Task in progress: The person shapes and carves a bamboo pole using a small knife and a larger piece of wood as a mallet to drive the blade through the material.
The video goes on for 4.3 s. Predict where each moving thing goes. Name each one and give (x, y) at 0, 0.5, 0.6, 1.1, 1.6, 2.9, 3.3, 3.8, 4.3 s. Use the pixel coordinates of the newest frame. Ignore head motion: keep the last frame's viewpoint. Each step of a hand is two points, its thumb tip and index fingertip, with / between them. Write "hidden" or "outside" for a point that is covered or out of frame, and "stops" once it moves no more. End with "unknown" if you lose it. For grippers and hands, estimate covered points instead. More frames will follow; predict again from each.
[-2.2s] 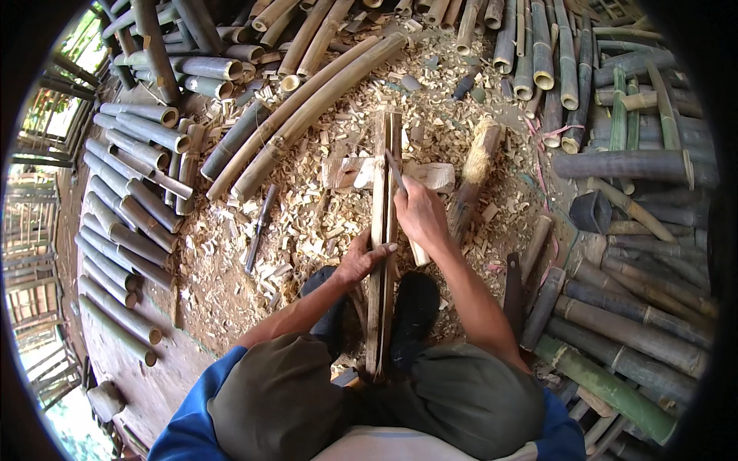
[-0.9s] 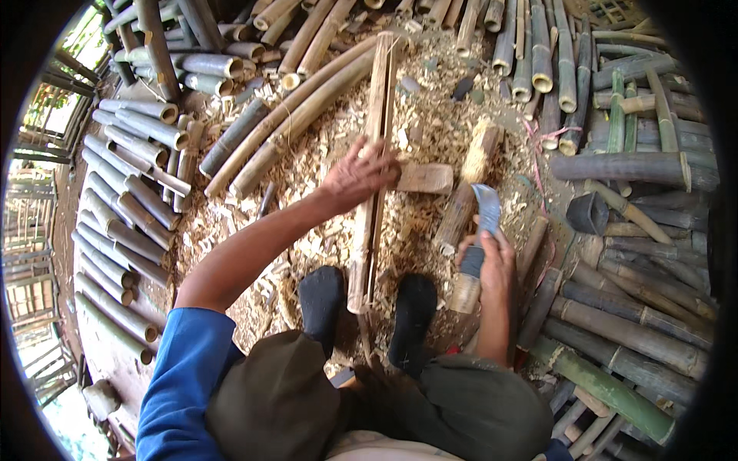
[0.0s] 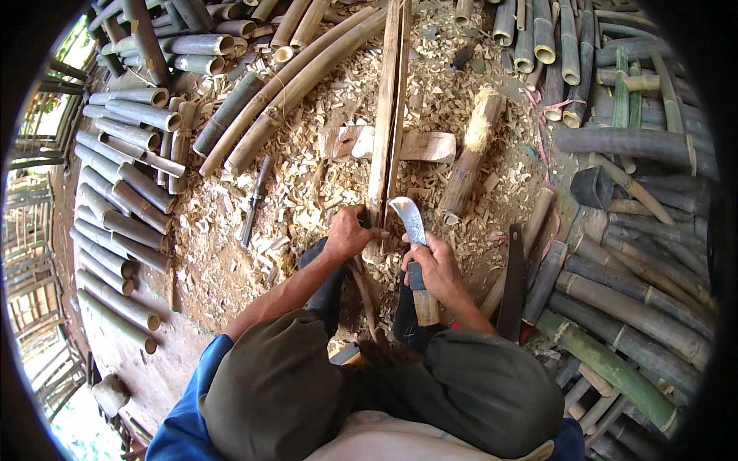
curved knife with wooden handle: (416, 260) (410, 268) (411, 267) (412, 262) (413, 262) (416, 255) (410, 240) (415, 215) (420, 161)
right hand: (415, 245)/(405, 237) (410, 250)/(399, 247) (409, 248)/(399, 245) (408, 244)/(399, 243) (411, 240)/(403, 238) (417, 235)/(407, 234) (411, 220)/(403, 225) (414, 192)/(404, 193) (424, 139)/(412, 137)

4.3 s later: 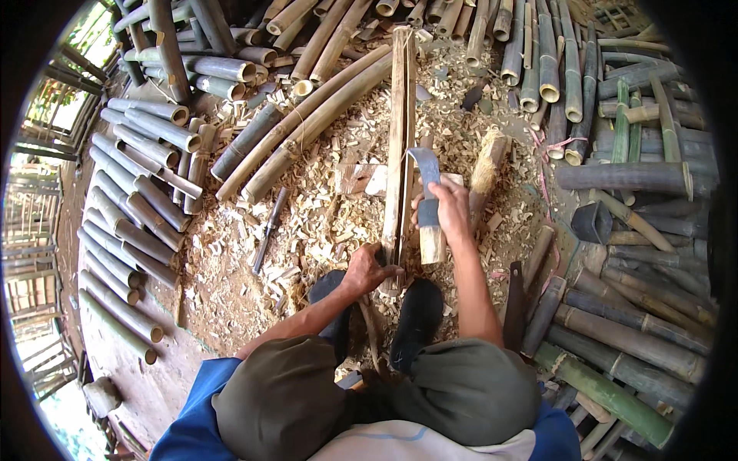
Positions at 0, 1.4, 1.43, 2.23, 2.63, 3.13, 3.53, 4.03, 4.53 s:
curved knife with wooden handle: (429, 204) (436, 96) (435, 95) (438, 208) (420, 243) (409, 216) (412, 203) (422, 195) (410, 139)
right hand: (433, 183)/(423, 180) (435, 77)/(429, 80) (434, 77)/(429, 80) (432, 201)/(427, 197) (418, 257)/(425, 215) (403, 234)/(416, 203) (404, 200)/(418, 175) (414, 204)/(423, 175) (398, 140)/(408, 122)

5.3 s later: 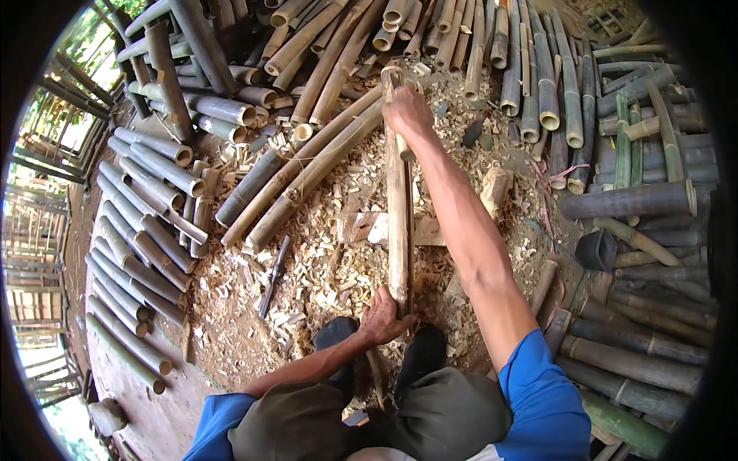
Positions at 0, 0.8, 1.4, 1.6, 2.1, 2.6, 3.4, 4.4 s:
split pale bamboo pole: (398, 194) (399, 206) (399, 227) stops
curved knife with wooden handle: (399, 121) (431, 255) (425, 279) (425, 280) (423, 280) (418, 219) (420, 210) (408, 187)
left hand: (412, 319)/(385, 297) (401, 307)/(381, 288) (402, 298)/(380, 277) (402, 297)/(380, 282) (406, 300)/(382, 285) (409, 299)/(385, 283) (410, 301)/(385, 282) (415, 301)/(388, 280)
right hand: (389, 107)/(397, 102) (425, 248)/(422, 249) (417, 276)/(418, 272) (414, 277)/(419, 268) (417, 278)/(417, 269) (411, 209)/(412, 203) (411, 199)/(417, 187) (402, 181)/(413, 158)

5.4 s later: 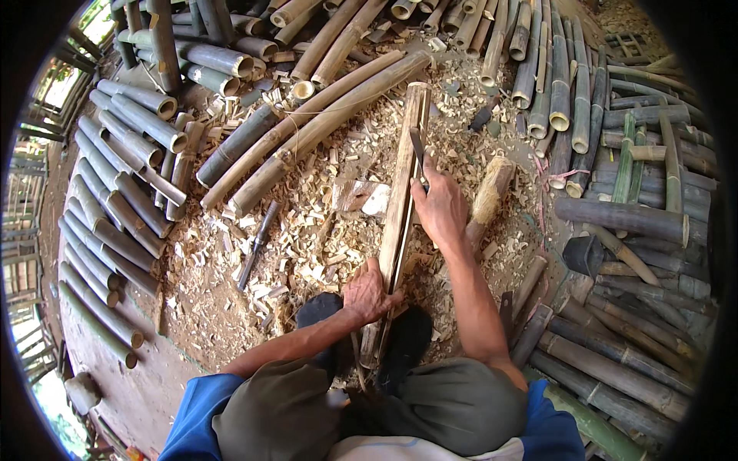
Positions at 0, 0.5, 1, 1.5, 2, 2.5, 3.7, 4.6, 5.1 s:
split pale bamboo pole: (399, 217) (394, 217) (394, 219) (393, 220) (401, 220) (398, 223) (404, 82) (389, 259) (389, 251)
curved knife with wooden handle: (426, 180) (422, 142) (427, 197) (426, 171) (432, 147) (435, 188) (536, 274) (456, 285) (426, 303)
left hand: (397, 293)/(372, 270) (402, 293)/(374, 270) (399, 294)/(380, 274) (398, 292)/(376, 278) (404, 293)/(377, 277) (401, 283)/(376, 263) (360, 110)/(365, 88) (369, 276)/(357, 257) (389, 306)/(382, 283)
right hand: (417, 180)/(430, 160) (414, 119)/(418, 124) (422, 186)/(421, 179) (419, 155)/(420, 148) (424, 131)/(422, 129) (433, 168)/(429, 163) (546, 256)/(541, 255) (447, 284)/(451, 255) (423, 298)/(417, 277)

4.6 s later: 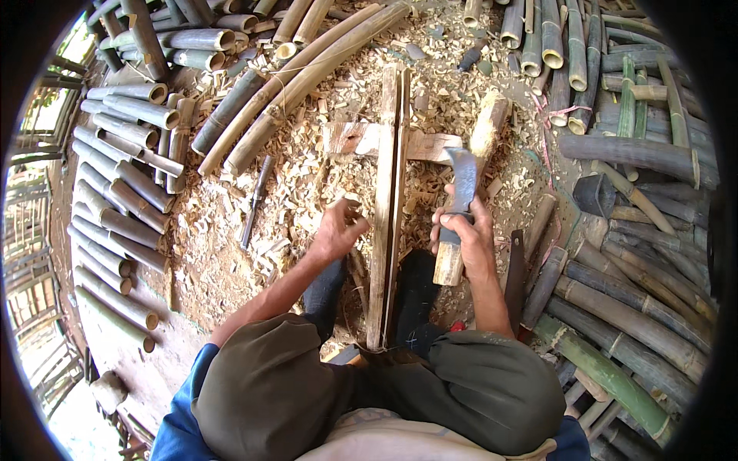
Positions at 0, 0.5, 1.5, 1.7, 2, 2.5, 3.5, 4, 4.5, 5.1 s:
split pale bamboo pole: (389, 202) (387, 193) (391, 192) (390, 192) (387, 194) (390, 180) (387, 176) (388, 179) (384, 195) (392, 191)
curved knife with wooden handle: (457, 217) (426, 238) (423, 174) (421, 173) (417, 114) (423, 245) (416, 217) (418, 147) (415, 174) (432, 142)
left hand: (368, 220)/(356, 204) (392, 248)/(384, 228) (398, 249)/(386, 229) (397, 249)/(382, 230) (398, 247)/(384, 229) (401, 224)/(379, 209) (396, 220)/(372, 211) (396, 232)/(371, 221) (394, 258)/(366, 230) (400, 251)/(374, 223)
right hand: (446, 215)/(449, 188) (422, 231)/(415, 212) (419, 158)/(409, 152) (421, 155)/(410, 148) (423, 107)/(419, 101) (415, 243)/(413, 220) (404, 200)/(401, 193) (405, 135)/(403, 135) (405, 163)/(407, 154) (422, 131)/(422, 123)

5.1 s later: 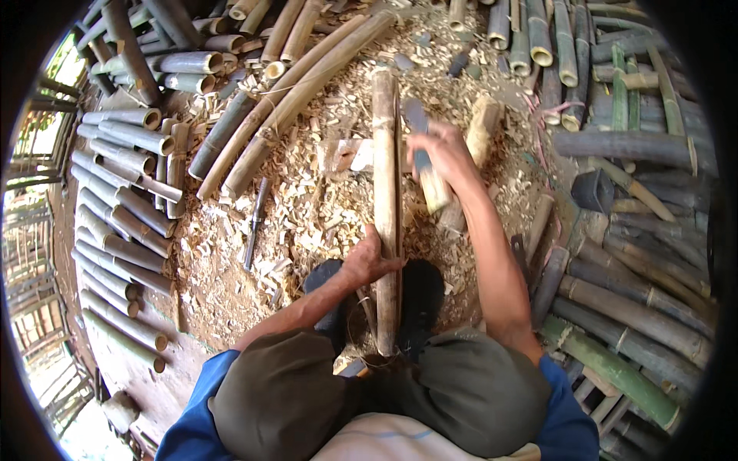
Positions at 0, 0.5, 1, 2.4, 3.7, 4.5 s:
split pale bamboo pole: (387, 205) (383, 219) stops
curved knife with wooden handle: (423, 156) (426, 207) (414, 208) (428, 154) (399, 179) (411, 196)
left hand: (399, 265)/(371, 238) (390, 287)/(389, 255) (400, 263)/(373, 229) (403, 264)/(377, 238) (404, 261)/(371, 239) (393, 266)/(388, 240)
right hand: (412, 145)/(412, 136) (416, 202)/(412, 196) (404, 206)/(405, 191) (421, 142)/(421, 129) (392, 175)/(401, 155) (402, 191)/(401, 180)

